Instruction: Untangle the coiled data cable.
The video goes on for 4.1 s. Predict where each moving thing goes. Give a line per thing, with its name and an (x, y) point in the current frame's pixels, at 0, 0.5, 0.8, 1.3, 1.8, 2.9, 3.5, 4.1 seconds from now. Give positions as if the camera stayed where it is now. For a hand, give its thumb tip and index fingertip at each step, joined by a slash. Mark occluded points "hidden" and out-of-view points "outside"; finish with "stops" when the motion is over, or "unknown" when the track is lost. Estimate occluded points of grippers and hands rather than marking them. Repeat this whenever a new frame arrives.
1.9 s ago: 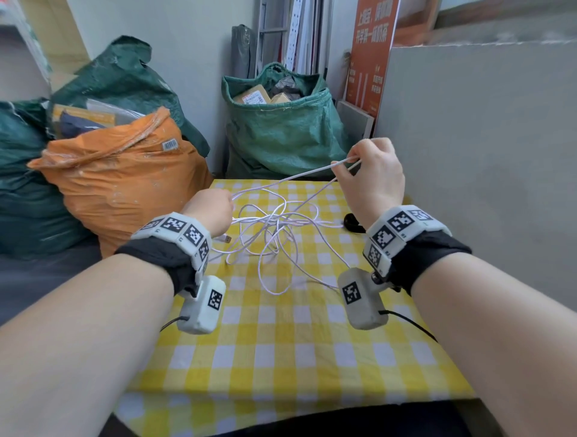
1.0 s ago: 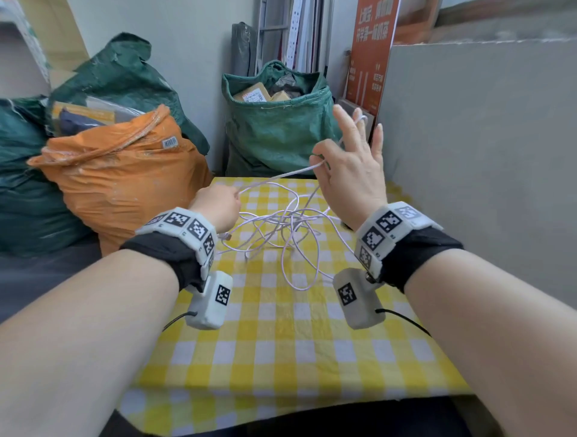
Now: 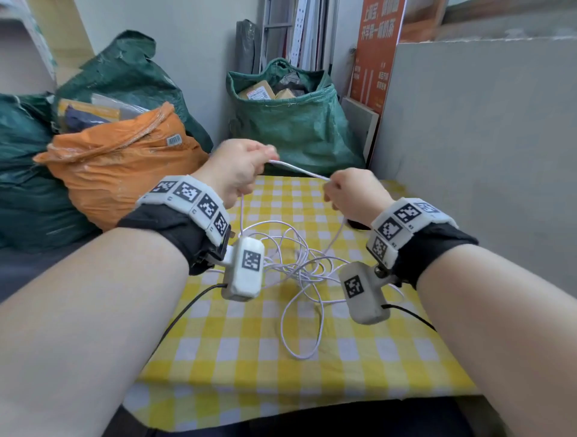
white data cable: (302, 266) (296, 263) (294, 263) (271, 268) (282, 269) (306, 263) stops
left hand: (272, 150)/(275, 162) (269, 180)/(278, 173) (289, 203)/(292, 211) (174, 192)/(173, 196) (222, 224)/(224, 203) (290, 240)/(297, 243) (320, 214)/(318, 220) (320, 189)/(320, 204)
right hand: (329, 184)/(328, 199) (327, 163)/(327, 185) (308, 160)/(307, 185) (290, 281)/(285, 261) (307, 256)/(292, 258) (342, 242)/(335, 238) (334, 188)/(333, 203) (324, 189)/(318, 199)

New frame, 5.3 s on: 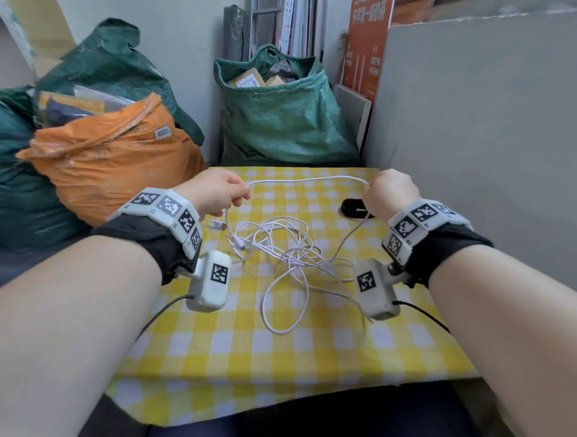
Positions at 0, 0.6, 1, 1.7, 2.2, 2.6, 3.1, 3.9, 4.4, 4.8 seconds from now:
white data cable: (290, 253) (293, 254) (297, 262) (295, 256) (289, 248) (291, 254) (304, 259) (301, 255) (249, 247) (272, 239)
left hand: (250, 188)/(251, 201) (283, 201)/(286, 207) (294, 233)/(290, 244) (298, 222)/(297, 230) (276, 156)/(280, 172) (293, 146)/(287, 153) (314, 235)/(312, 241) (307, 209)/(304, 220) (270, 188)/(269, 204) (303, 184)/(297, 201)
right hand: (367, 192)/(373, 195) (334, 190)/(329, 209) (354, 207)/(361, 204) (291, 215)/(285, 221) (322, 200)/(303, 192) (309, 132)/(310, 165) (422, 151)/(427, 178) (328, 190)/(349, 209) (363, 201)/(373, 215) (338, 172)/(350, 196)

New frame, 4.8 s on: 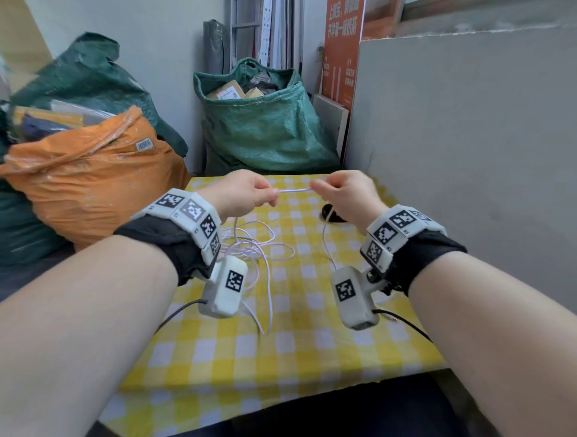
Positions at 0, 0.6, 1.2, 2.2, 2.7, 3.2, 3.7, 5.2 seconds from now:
white data cable: (252, 245) (261, 229) (254, 242) (276, 255) (278, 249) (266, 244) (276, 251) (300, 241)
left hand: (280, 191)/(275, 208) (285, 188)/(286, 206) (244, 210)/(243, 225) (243, 199)/(232, 217) (283, 193)/(283, 208) (250, 231)/(245, 238) (279, 219)/(280, 227) (259, 209)/(269, 214)
right hand: (313, 178)/(325, 200) (292, 189)/(289, 199) (354, 210)/(358, 217) (376, 200)/(374, 204) (288, 190)/(288, 205) (367, 188)/(368, 196) (279, 209)/(273, 217) (291, 203)/(285, 195)

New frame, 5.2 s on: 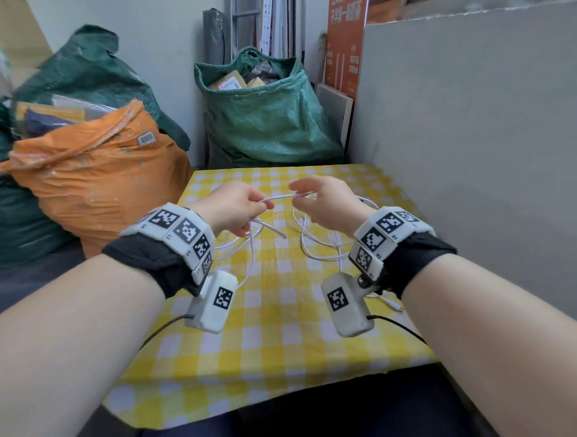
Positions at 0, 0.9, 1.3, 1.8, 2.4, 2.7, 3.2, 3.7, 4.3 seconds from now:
white data cable: (305, 232) (305, 224) (301, 231) (301, 229) (305, 231) (310, 232) (307, 247) (307, 232) (303, 248)
left hand: (263, 201)/(274, 206) (216, 200)/(218, 211) (270, 210)/(262, 216) (228, 211)/(224, 213) (272, 229)/(277, 236) (233, 217)/(235, 228) (276, 210)/(267, 230) (216, 219)/(212, 234) (267, 217)/(265, 227)
right hand: (295, 194)/(289, 186) (362, 183)/(361, 194) (295, 199)/(288, 187) (339, 182)/(338, 198) (339, 173)/(328, 183) (380, 192)/(375, 198) (280, 212)/(278, 218) (347, 197)/(339, 206) (274, 207)/(274, 215)

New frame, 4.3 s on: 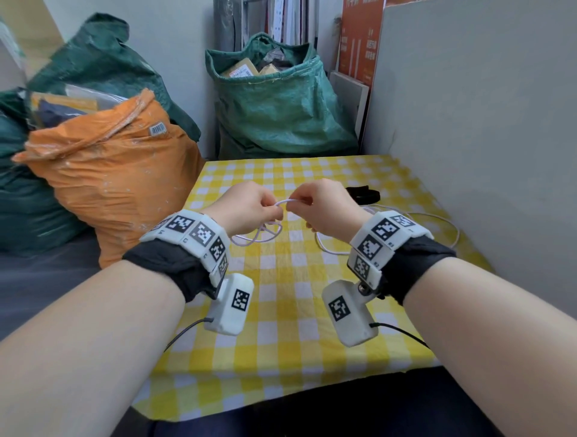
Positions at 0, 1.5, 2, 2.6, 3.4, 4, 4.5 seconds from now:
white data cable: (320, 241) (340, 231) (328, 249) (343, 228) (343, 230) (347, 230) (337, 240)
left hand: (283, 208)/(281, 219) (228, 216)/(230, 224) (288, 209)/(288, 220) (236, 191)/(236, 209) (233, 172)/(247, 179) (248, 185)/(258, 181) (283, 188)/(297, 179)
right hand: (290, 198)/(290, 207) (385, 203)/(381, 209) (295, 203)/(288, 209) (384, 196)/(378, 202) (373, 200)/(371, 202) (375, 196)/(373, 208) (295, 186)/(294, 203)

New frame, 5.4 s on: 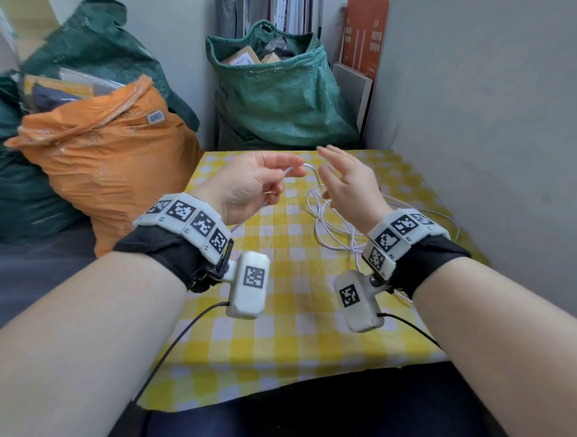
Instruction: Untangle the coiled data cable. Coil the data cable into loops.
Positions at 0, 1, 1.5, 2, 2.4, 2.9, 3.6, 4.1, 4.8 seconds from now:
white data cable: (334, 227) (331, 232) (337, 221) (332, 184) (333, 229) (340, 225) (325, 229) (319, 223) (342, 200)
left hand: (283, 177)/(301, 166) (285, 183)/(300, 175) (228, 166)/(235, 154) (284, 180)/(293, 148) (283, 197)/(290, 189) (276, 195)/(274, 216) (194, 127)/(209, 119) (230, 161)/(244, 157) (249, 182)/(252, 194)
right hand: (319, 165)/(316, 149) (307, 169)/(297, 174) (372, 197)/(370, 199) (266, 211)/(257, 211) (312, 171)/(311, 173) (346, 183)/(343, 200) (298, 184)/(302, 206) (271, 206)/(273, 215) (265, 182)/(269, 191)

